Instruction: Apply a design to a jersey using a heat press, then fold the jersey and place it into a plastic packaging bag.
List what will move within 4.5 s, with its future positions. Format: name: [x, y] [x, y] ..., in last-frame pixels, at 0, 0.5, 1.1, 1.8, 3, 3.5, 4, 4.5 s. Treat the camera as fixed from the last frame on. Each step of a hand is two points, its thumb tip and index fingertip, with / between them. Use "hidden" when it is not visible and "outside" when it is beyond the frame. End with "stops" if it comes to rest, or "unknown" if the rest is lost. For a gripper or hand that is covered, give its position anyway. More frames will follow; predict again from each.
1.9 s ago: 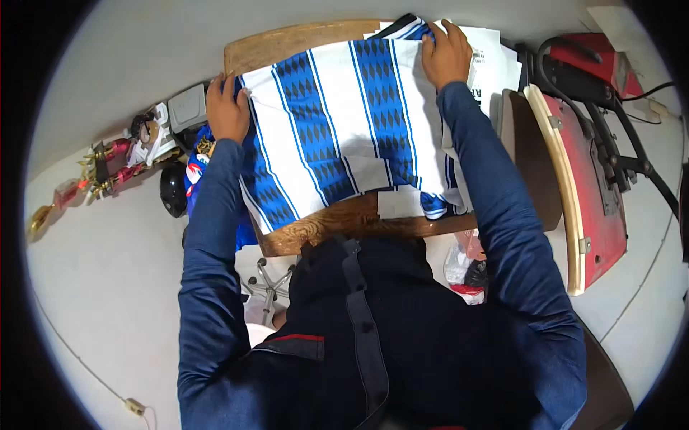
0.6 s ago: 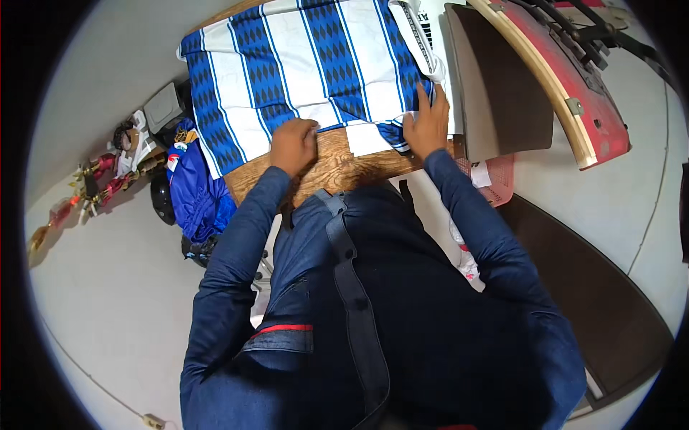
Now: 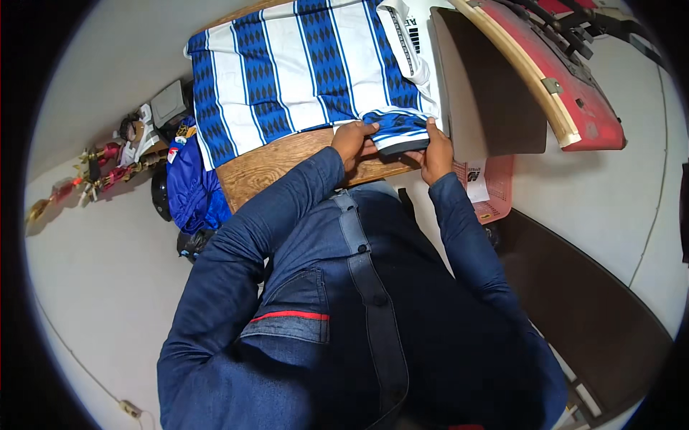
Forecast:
blue and white striped jersey: [312, 73] [308, 77] [298, 84] [298, 68] [306, 66] [295, 75] [296, 87] [300, 84]
left hand: [379, 122]/[378, 127] [382, 100]/[369, 103] [253, 152]/[246, 137] [217, 105]/[216, 101] [203, 128]/[196, 124] [186, 124]/[188, 130] [200, 129]/[196, 135] [204, 124]/[199, 126]
right hand: [432, 119]/[418, 125] [393, 141]/[395, 99] [423, 140]/[417, 128] [374, 60]/[373, 57] [408, 80]/[429, 62] [434, 74]/[439, 70] [389, 71]/[397, 52] [398, 61]/[405, 43]

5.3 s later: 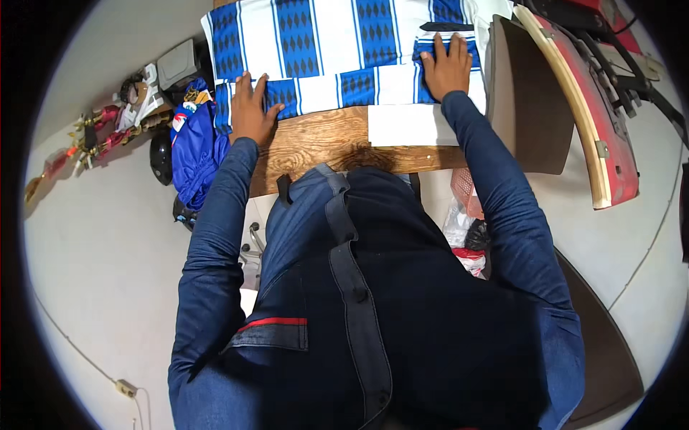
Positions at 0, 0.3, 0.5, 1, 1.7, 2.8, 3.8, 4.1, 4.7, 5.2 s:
blue and white striped jersey: [342, 56] [345, 57] [349, 54] [346, 50] [350, 47] [348, 46] [349, 61] [340, 66] [332, 45] [334, 38]
left hand: [280, 100]/[267, 73] [259, 90]/[256, 83] [262, 93]/[259, 75] [269, 108]/[250, 82] [240, 112]/[232, 105] [224, 54]/[220, 42] [236, 86]/[227, 75] [221, 76]/[207, 87] [199, 39]/[192, 44] [217, 26]/[202, 31]
right hand: [424, 55]/[438, 36] [412, 102]/[418, 75] [419, 102]/[429, 71] [424, 88]/[438, 65] [430, 58]/[441, 37] outside [444, 68]/[454, 73] [453, 16]/[477, 7] [470, 4]/outside [451, 2]/outside

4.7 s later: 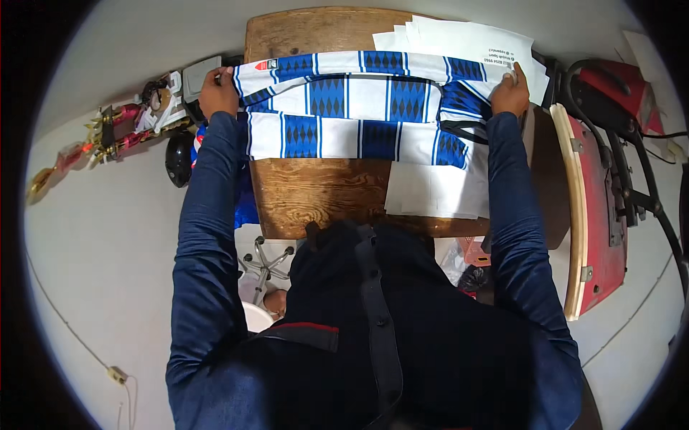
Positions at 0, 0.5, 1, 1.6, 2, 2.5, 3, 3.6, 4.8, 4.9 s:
blue and white striped jersey: [364, 105] [367, 98] [361, 89] [373, 91] [376, 92] [379, 106] [385, 131] [375, 122] [326, 133] [328, 134]
left hand: [228, 68]/[221, 70] [249, 58]/[232, 58] [241, 39]/[230, 33] [233, 54]/[233, 38] [313, 67]/[312, 42] [295, 107]/[289, 82] [338, 137]/[335, 113] [302, 150]/[298, 131] [285, 200]/[281, 193] [264, 169]/[263, 163]
right hand: [507, 76]/[514, 64] [489, 71]/[516, 65] [491, 76]/[506, 68] [504, 82]/[518, 73] [451, 88]/[471, 68] [439, 113]/[458, 92] [435, 143]/[452, 123] [427, 124]/[427, 98] [367, 113]/[368, 88] [375, 113]/[375, 93]

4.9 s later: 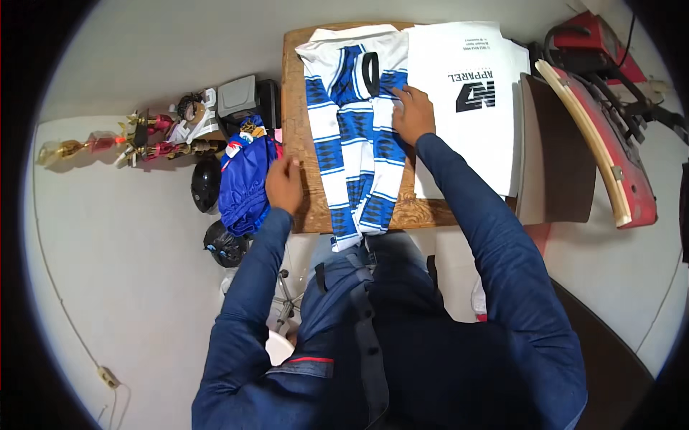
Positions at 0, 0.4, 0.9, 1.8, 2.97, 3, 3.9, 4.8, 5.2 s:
blue and white striped jersey: [355, 129] [357, 121] [359, 118] [359, 118] [355, 118] [355, 120] [359, 159] [361, 162] [364, 165]
left hand: [297, 161]/[295, 159] [299, 64]/[298, 51] [303, 52]/[304, 48] [348, 55]/[342, 55] [349, 127]/[341, 112] [347, 139]/[339, 126] [367, 223]/[359, 219] [389, 243]/[392, 233] [393, 241]/[398, 237]
right hand: [396, 107]/[393, 90] [370, 63]/[383, 51] [396, 61]/[396, 62] [398, 52]/[397, 38] [368, 117]/[370, 114] [365, 126]/[366, 123] [376, 229]/[386, 223] [408, 226]/[400, 224] [405, 224]/[407, 225]

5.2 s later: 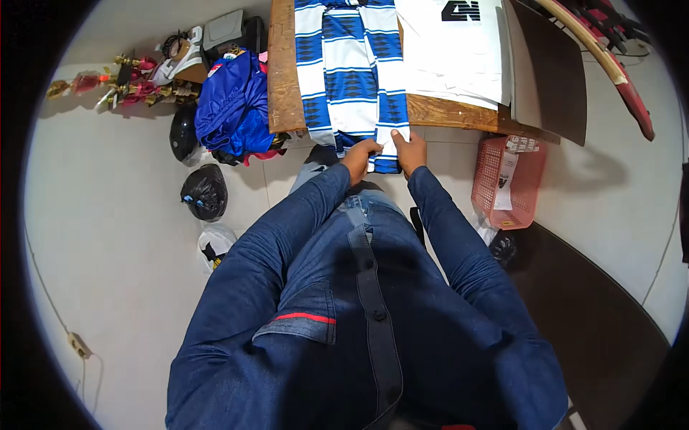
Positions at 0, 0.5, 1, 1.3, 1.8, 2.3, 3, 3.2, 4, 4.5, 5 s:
blue and white striped jersey: [351, 70] [358, 69] [358, 72] [353, 68] [355, 67] [354, 70] [354, 61] [347, 64] [351, 73] [350, 80] [354, 94]
left hand: [381, 147]/[387, 146] [338, 138]/[333, 138] [335, 156]/[328, 147] [332, 169]/[334, 159] [331, 157]/[333, 164] [327, 164]/[324, 163] [349, 139]/[342, 125] [380, 115]/[366, 114] [383, 128]/[381, 140] [339, 147]/[332, 154] [327, 153]/[329, 148]
right hand: [395, 132]/[396, 136] [392, 145]/[406, 137] [336, 144]/[351, 139] [326, 149]/[330, 148] [330, 159]/[329, 155] [367, 141]/[370, 143] [390, 137]/[394, 136] [392, 138]/[399, 137] [405, 136]/[401, 137] [390, 147]/[386, 146] [389, 149]/[386, 147]

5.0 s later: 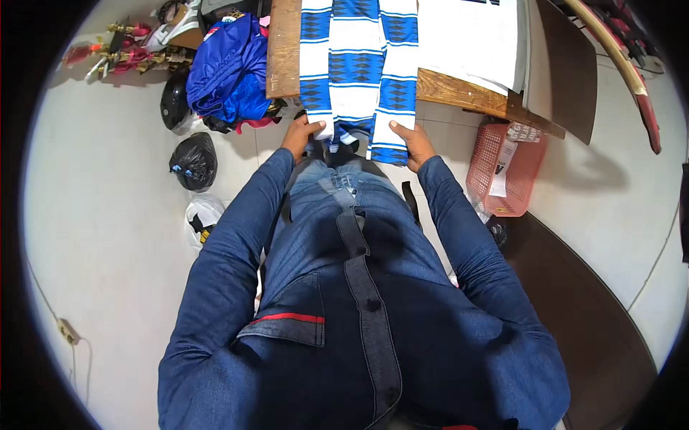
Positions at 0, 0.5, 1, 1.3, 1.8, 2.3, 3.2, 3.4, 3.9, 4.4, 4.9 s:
blue and white striped jersey: [357, 62] [355, 68] [357, 65] [358, 59] [357, 7] outside [358, 4] [355, 0] [357, 20] [354, 16] [356, 2]
left hand: [323, 122]/[326, 117] [319, 141]/[318, 137] [323, 140]/[319, 129] [317, 158]/[324, 128] [299, 84]/[317, 67] [310, 13]/[326, 9] outside [307, 2]/outside [309, 63]/[295, 70] [297, 66]/[283, 51] [294, 69]/[294, 62]
right hand: [391, 122]/[387, 120] [394, 146]/[404, 130] [401, 141]/[402, 140] [397, 158]/[389, 124] [416, 89]/[412, 76] [406, 15]/[393, 11] [412, 3]/outside [401, 18]/outside [408, 65]/[423, 58] [401, 79]/[411, 60] [403, 78]/[405, 74]

